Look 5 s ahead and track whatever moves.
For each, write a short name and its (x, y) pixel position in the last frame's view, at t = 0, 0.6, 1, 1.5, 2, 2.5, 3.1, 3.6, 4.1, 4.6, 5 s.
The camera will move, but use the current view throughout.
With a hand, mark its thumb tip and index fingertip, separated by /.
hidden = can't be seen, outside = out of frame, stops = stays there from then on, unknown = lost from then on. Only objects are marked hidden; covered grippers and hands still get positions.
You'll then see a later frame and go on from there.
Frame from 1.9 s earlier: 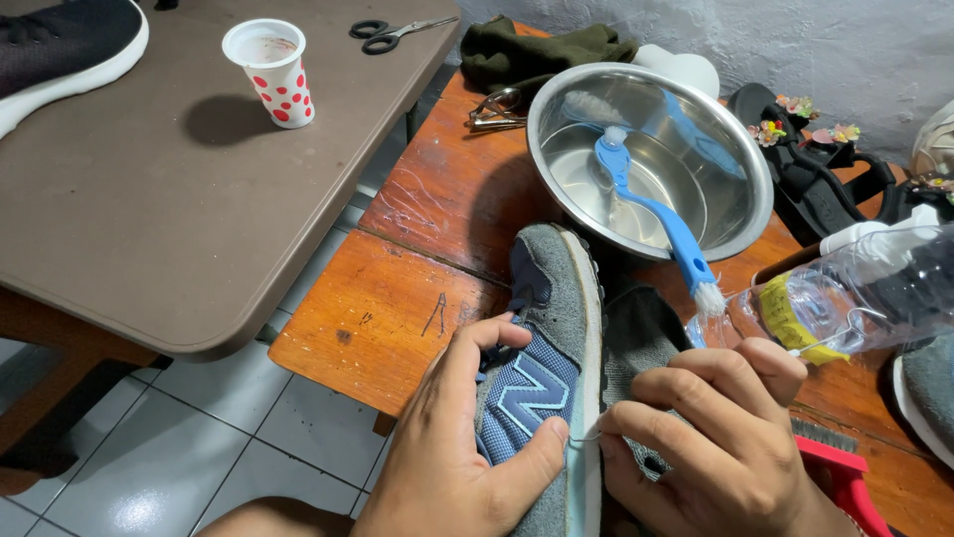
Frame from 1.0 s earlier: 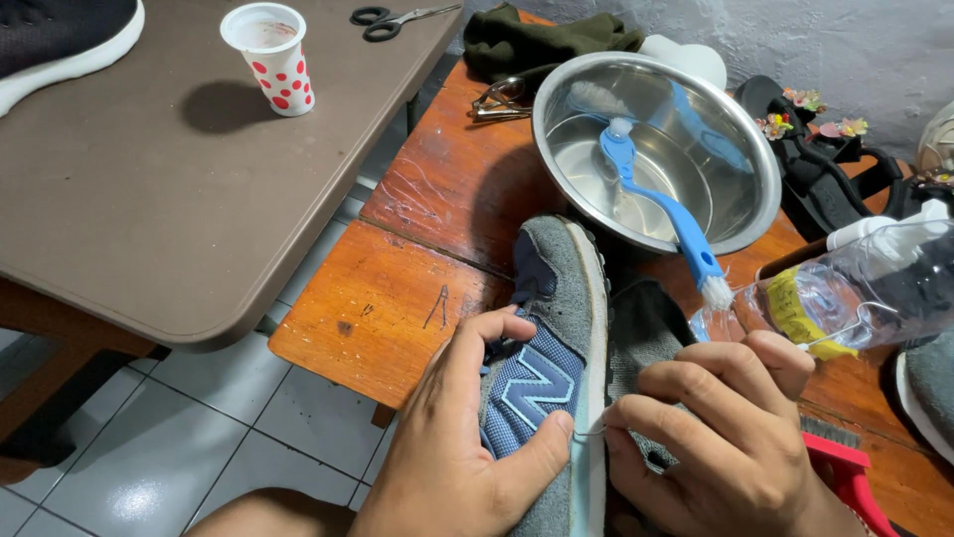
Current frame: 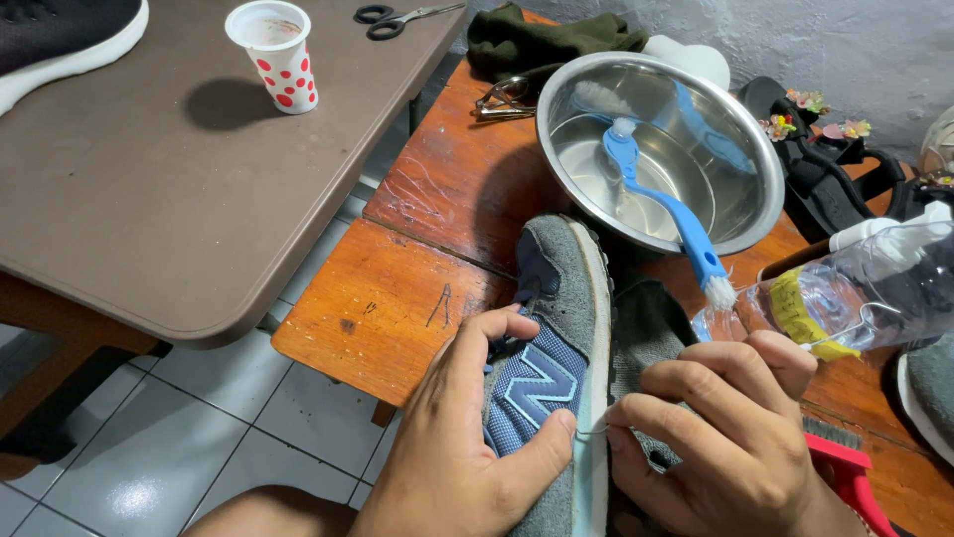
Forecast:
blue and gray New Balance sneaker: (550, 389) (548, 388) (549, 390) (551, 389) (560, 405) (583, 398) outside outside outside outside outside
thin metal hooked pick: (726, 376) (725, 379) (733, 381) (747, 386) (836, 431) outside outside outside outside outside outside
left hand: (561, 422)/(528, 331) (555, 418)/(529, 331) (557, 419)/(530, 333) (560, 420)/(534, 332) (586, 442)/(534, 340) (646, 408)/(544, 309) (541, 477)/(593, 471) outside/(649, 534) outside outside outside
right hand: (608, 405)/(625, 424) (610, 416)/(623, 428) (617, 399)/(632, 422) (621, 395)/(638, 423) (680, 434)/(676, 450) outside outside outside outside outside outside

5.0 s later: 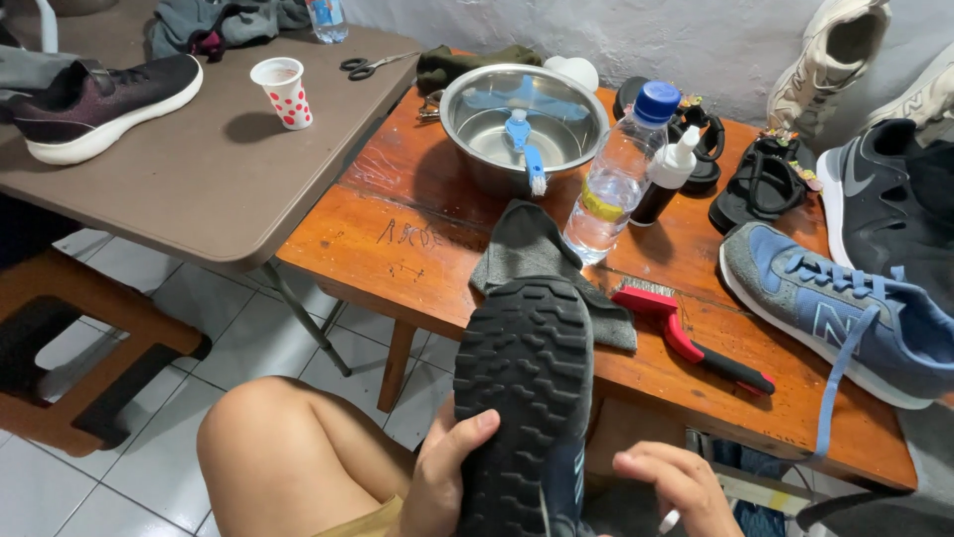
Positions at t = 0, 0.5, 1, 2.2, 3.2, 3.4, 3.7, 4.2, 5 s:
blue and gray New Balance sneaker: (525, 425) (547, 452) (545, 450) (488, 493) (493, 498) (493, 499) (494, 501) (494, 488) (469, 318)
thin metal hooked pick: (669, 521) hidden hidden hidden (603, 468) (605, 469) (603, 470) hidden hidden
left hand: (494, 417)/(517, 392) (561, 485)/(530, 427) (548, 476)/(519, 425) (509, 453)/(509, 408) (516, 453)/(507, 400) (517, 455)/(508, 401) (520, 465)/(509, 398) (509, 450)/(493, 394) (416, 310)/(388, 235)
right hand: (631, 521)/(621, 458) (555, 481)/(611, 387) (554, 474)/(594, 396) (560, 462)/(540, 417) (557, 470)/(562, 470) (560, 468)/(566, 472) (562, 467)/(567, 475) outside/(533, 455) (535, 427)/(550, 334)

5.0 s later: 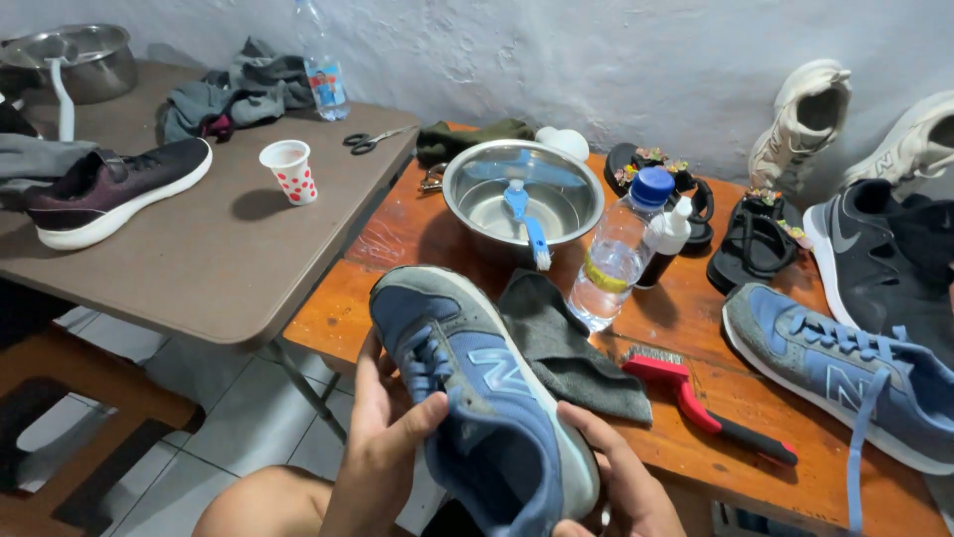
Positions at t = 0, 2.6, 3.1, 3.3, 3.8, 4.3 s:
blue and gray New Balance sneaker: (480, 400) (269, 422) (379, 286) (398, 296) (403, 274) (403, 274)
gray microfiber cloth: (569, 351) (434, 318) (485, 471) (543, 387) (527, 344) (526, 335)
left hand: (432, 402)/(399, 319) (238, 405)/(239, 347) (345, 267)/(343, 226) (371, 273)/(355, 240) (495, 376)/(512, 343) (552, 426)/(548, 379)
right hand: (553, 515)/(560, 410) (393, 361)/(404, 309) (490, 492)/(479, 440) (583, 416)/(551, 339) (579, 363)/(607, 377) (840, 407)/(930, 376)

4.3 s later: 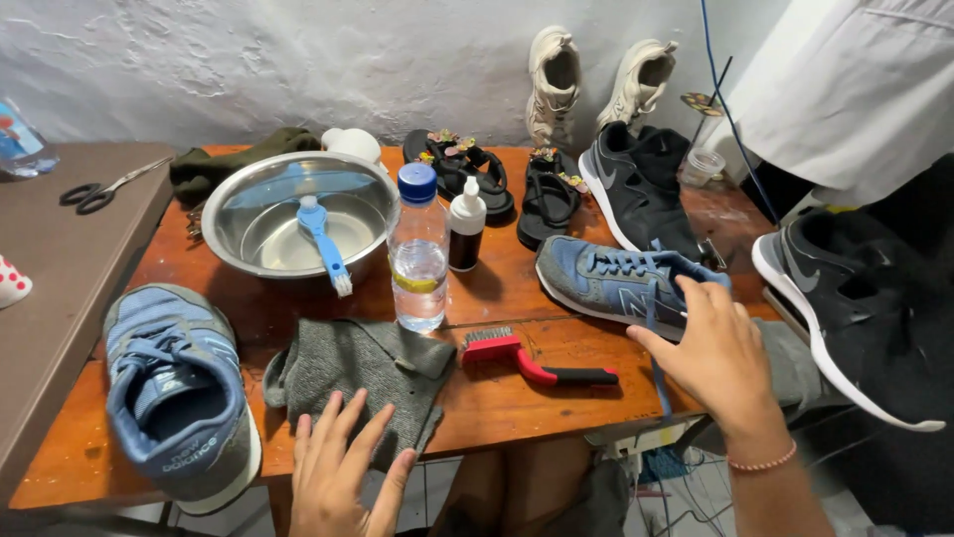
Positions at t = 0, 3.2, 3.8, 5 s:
blue and gray New Balance sneaker: (632, 291) (318, 495) (320, 468) (296, 491)
thin metal hooked pick: hidden outside (529, 445) (513, 420)
left hand: (409, 454)/(391, 408) outside/(317, 497) outside/(278, 475) outside
right hand: (636, 327)/(684, 278) outside/(412, 512) (445, 466)/(422, 454) (423, 477)/(409, 434)

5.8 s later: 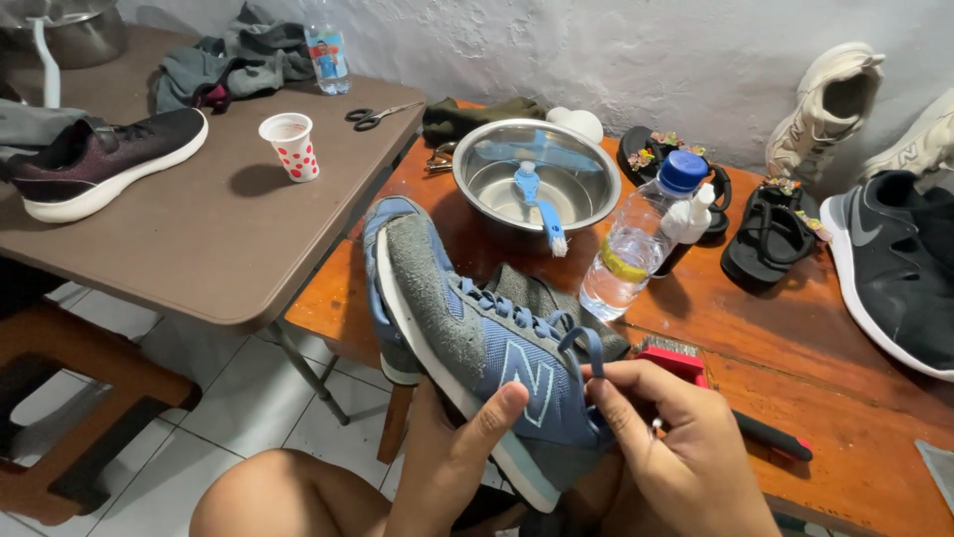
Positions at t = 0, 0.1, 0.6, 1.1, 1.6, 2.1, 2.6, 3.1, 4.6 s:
blue and gray New Balance sneaker: (495, 362) (500, 358) (507, 347) (530, 358) (519, 371) (514, 338) (506, 329) (508, 315) (511, 316)
thin metal hooked pick: (657, 428) (652, 405) (646, 419) (678, 434) (657, 396) (693, 392) (612, 311) (605, 309) (594, 306)
left hand: (515, 379)/(468, 326) (517, 378)/(469, 329) (490, 377)/(481, 318) (425, 353)/(492, 312) (460, 405)/(546, 328) (493, 281)/(525, 281) (510, 302)/(473, 281) (507, 308)/(480, 275) (511, 333)/(495, 281)
right hand: (594, 391)/(578, 385) (593, 394)/(590, 395) (573, 425)/(580, 409) (605, 422)/(594, 434) (607, 395)/(595, 404) (676, 369)/(657, 358) (597, 322)/(581, 308) (567, 335)/(561, 340) (553, 320)/(546, 338)

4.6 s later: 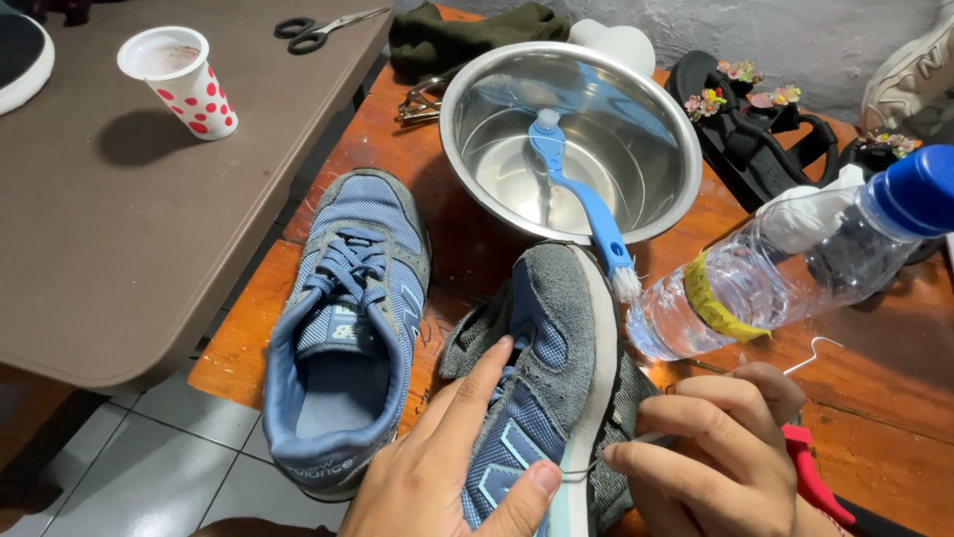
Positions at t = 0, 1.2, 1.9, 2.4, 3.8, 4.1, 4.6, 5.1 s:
thin metal hooked pick: (698, 421) (706, 416) (728, 430) (723, 429) (707, 425) (703, 422) (712, 427) (704, 426)
right hand: (625, 440)/(609, 462) (627, 441)/(606, 455) (651, 453)/(628, 460) (636, 473)/(619, 462) (631, 451)/(611, 464) stops

